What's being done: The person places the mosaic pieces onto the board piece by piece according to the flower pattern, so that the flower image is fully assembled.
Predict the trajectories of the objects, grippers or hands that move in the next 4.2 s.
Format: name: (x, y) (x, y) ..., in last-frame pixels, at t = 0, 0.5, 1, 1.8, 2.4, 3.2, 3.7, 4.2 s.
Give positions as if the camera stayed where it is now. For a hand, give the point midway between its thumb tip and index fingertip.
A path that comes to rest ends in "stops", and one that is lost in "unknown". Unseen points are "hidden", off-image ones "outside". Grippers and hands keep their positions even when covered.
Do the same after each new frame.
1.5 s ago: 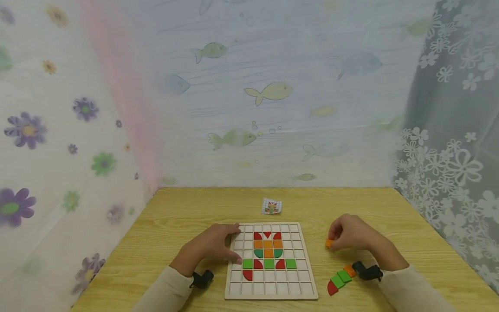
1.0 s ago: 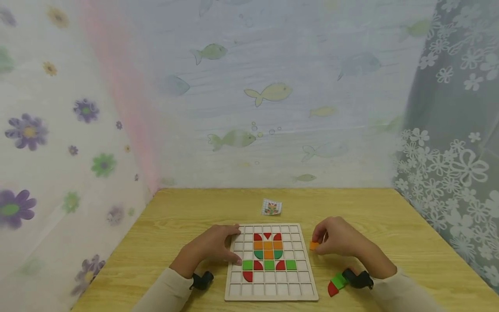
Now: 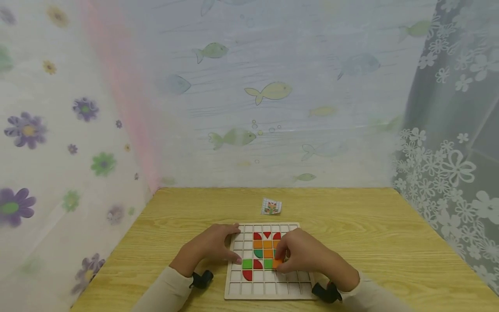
orange square tile: (278, 263) (269, 274) (263, 279) stops
right hand: (275, 265) (267, 278) (261, 283) (256, 285) (263, 275) (298, 273) (322, 282) (343, 280)

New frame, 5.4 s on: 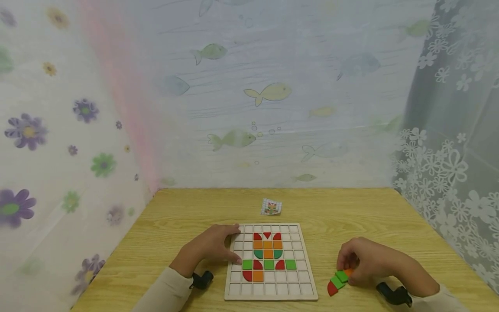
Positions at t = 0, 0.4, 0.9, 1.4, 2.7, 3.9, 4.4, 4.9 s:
green square tile: (342, 276) (340, 276) (334, 274) (318, 271) (276, 273) (269, 276) stops
right hand: (343, 276) (341, 276) (335, 273) (318, 272) (277, 275) (269, 278) (281, 277) (303, 279)

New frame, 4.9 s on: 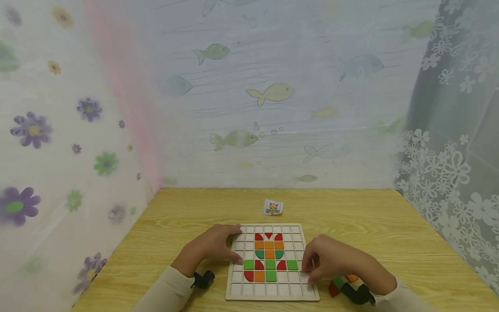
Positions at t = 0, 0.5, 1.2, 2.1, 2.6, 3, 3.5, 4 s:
red quarter-circle tile: (333, 289) (333, 289) (332, 284) (322, 275) (316, 272) (308, 273) (298, 277) (293, 275)
right hand: (304, 279) (324, 284) (330, 284) (318, 277) (312, 275) (305, 275) (296, 278) (294, 277)

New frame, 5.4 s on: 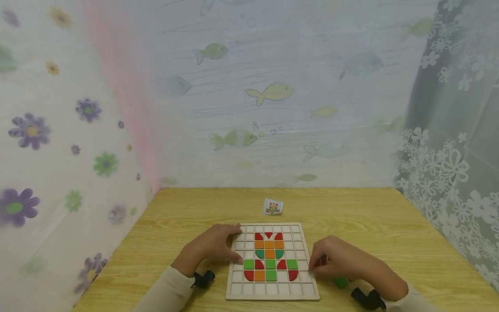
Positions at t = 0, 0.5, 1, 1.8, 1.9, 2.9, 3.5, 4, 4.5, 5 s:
orange square tile: hidden (351, 274) (353, 275) (339, 268) (335, 267) (302, 268) (288, 274) (283, 276) stops
right hand: (307, 272) (338, 272) (352, 276) (338, 269) (333, 268) (300, 269) (285, 276) stops

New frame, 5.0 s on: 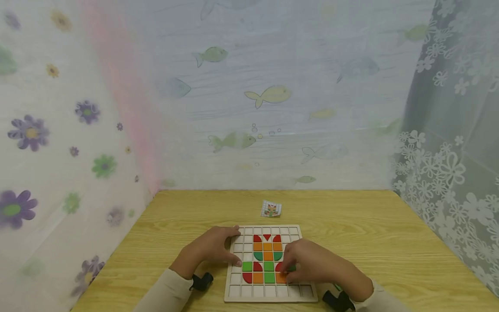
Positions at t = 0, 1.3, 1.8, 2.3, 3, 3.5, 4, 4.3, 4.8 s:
green square tile: (339, 283) (339, 283) (339, 283) (338, 283) (327, 279) (313, 280) (299, 282) (291, 283) (279, 286)
right hand: (280, 279) (335, 278) (339, 281) (339, 282) (329, 280) (314, 281) (300, 283) (292, 285) (280, 288)

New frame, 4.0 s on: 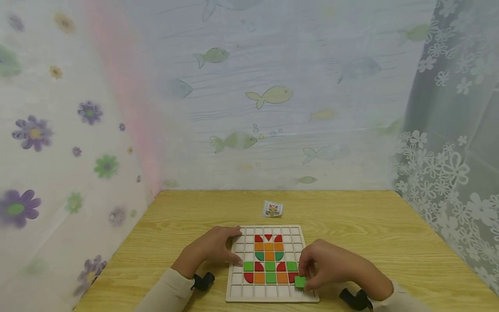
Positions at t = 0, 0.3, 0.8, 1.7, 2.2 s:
green square tile: (300, 282) (292, 283) (280, 286) (273, 290) (272, 289)
right hand: (301, 283) (293, 285) (281, 288) (273, 291) (272, 291)

